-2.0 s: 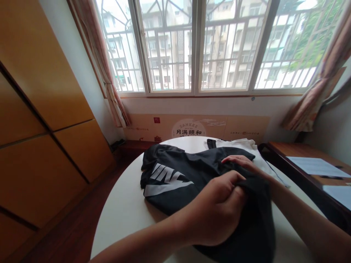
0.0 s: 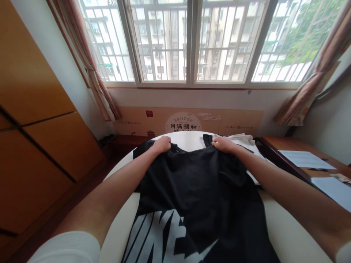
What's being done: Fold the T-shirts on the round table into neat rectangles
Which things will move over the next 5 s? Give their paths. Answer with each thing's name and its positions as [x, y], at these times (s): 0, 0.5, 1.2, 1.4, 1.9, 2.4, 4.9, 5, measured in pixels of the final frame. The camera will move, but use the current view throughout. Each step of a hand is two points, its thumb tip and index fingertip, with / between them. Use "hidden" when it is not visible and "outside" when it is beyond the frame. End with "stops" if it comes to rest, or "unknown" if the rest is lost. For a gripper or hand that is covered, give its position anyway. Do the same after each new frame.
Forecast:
black Nike T-shirt: [195, 201] [193, 198] [191, 194] [193, 194] [197, 192] [196, 193] hidden [194, 199]
left hand: [168, 144]/[170, 145] [165, 137]/[167, 136] [162, 139]/[161, 137] [166, 145]/[165, 143] [166, 146]/[166, 146] [172, 149]/[169, 144] unknown
right hand: [214, 145]/[214, 149] [213, 153]/[215, 154] [205, 138]/[210, 136] [218, 149]/[224, 150] [235, 145]/[236, 146] [215, 153]/[216, 144] unknown

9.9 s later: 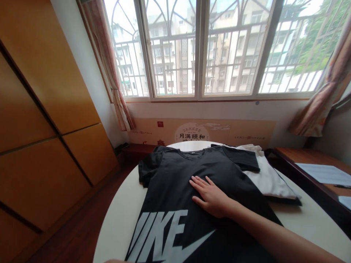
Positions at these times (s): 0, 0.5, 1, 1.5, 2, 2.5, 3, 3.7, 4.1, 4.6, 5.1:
black Nike T-shirt: [197, 206] [197, 206] [197, 206] [197, 206] [197, 206] [197, 206] [202, 206] [200, 205] [190, 207] [186, 209] [181, 212]
right hand: [191, 199]/[188, 182] [191, 199]/[188, 182] [192, 201]/[188, 183] [189, 206]/[188, 182] [191, 203]/[190, 182] [227, 161]/[229, 155] [251, 158]/[258, 158] [239, 146]/[240, 146] [202, 142]/[202, 143] [181, 158]/[185, 161] [211, 204]/[210, 194]

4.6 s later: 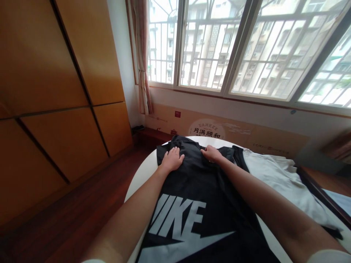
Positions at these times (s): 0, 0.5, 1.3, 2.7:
black Nike T-shirt: [202, 199] [204, 202] hidden [279, 194]
left hand: [183, 155]/[180, 149] [184, 154]/[180, 148] [183, 153]/[178, 147] [233, 146]/[231, 145]
right hand: [201, 150]/[204, 154] [234, 202]/[232, 193] unknown

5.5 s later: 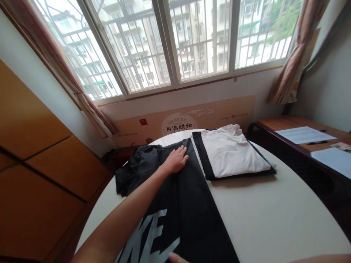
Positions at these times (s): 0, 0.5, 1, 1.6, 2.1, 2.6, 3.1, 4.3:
black Nike T-shirt: [174, 202] [174, 202] [174, 202] [174, 202] [174, 202] [174, 202] [166, 204] [174, 200]
left hand: [188, 155]/[187, 147] [195, 149]/[191, 143] [195, 152]/[194, 148] [193, 183]/[189, 168] [188, 181]/[188, 171] [183, 179]/[187, 171] [121, 172]/[114, 175] [178, 138]/[179, 143]

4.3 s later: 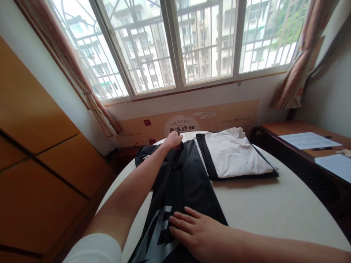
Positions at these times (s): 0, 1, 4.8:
black Nike T-shirt: [181, 194] [186, 193] [184, 205]
left hand: [182, 138]/[183, 143] [194, 142]/[191, 147] [189, 160]/[190, 154]
right hand: [183, 250]/[167, 229] [181, 250]/[173, 236] unknown

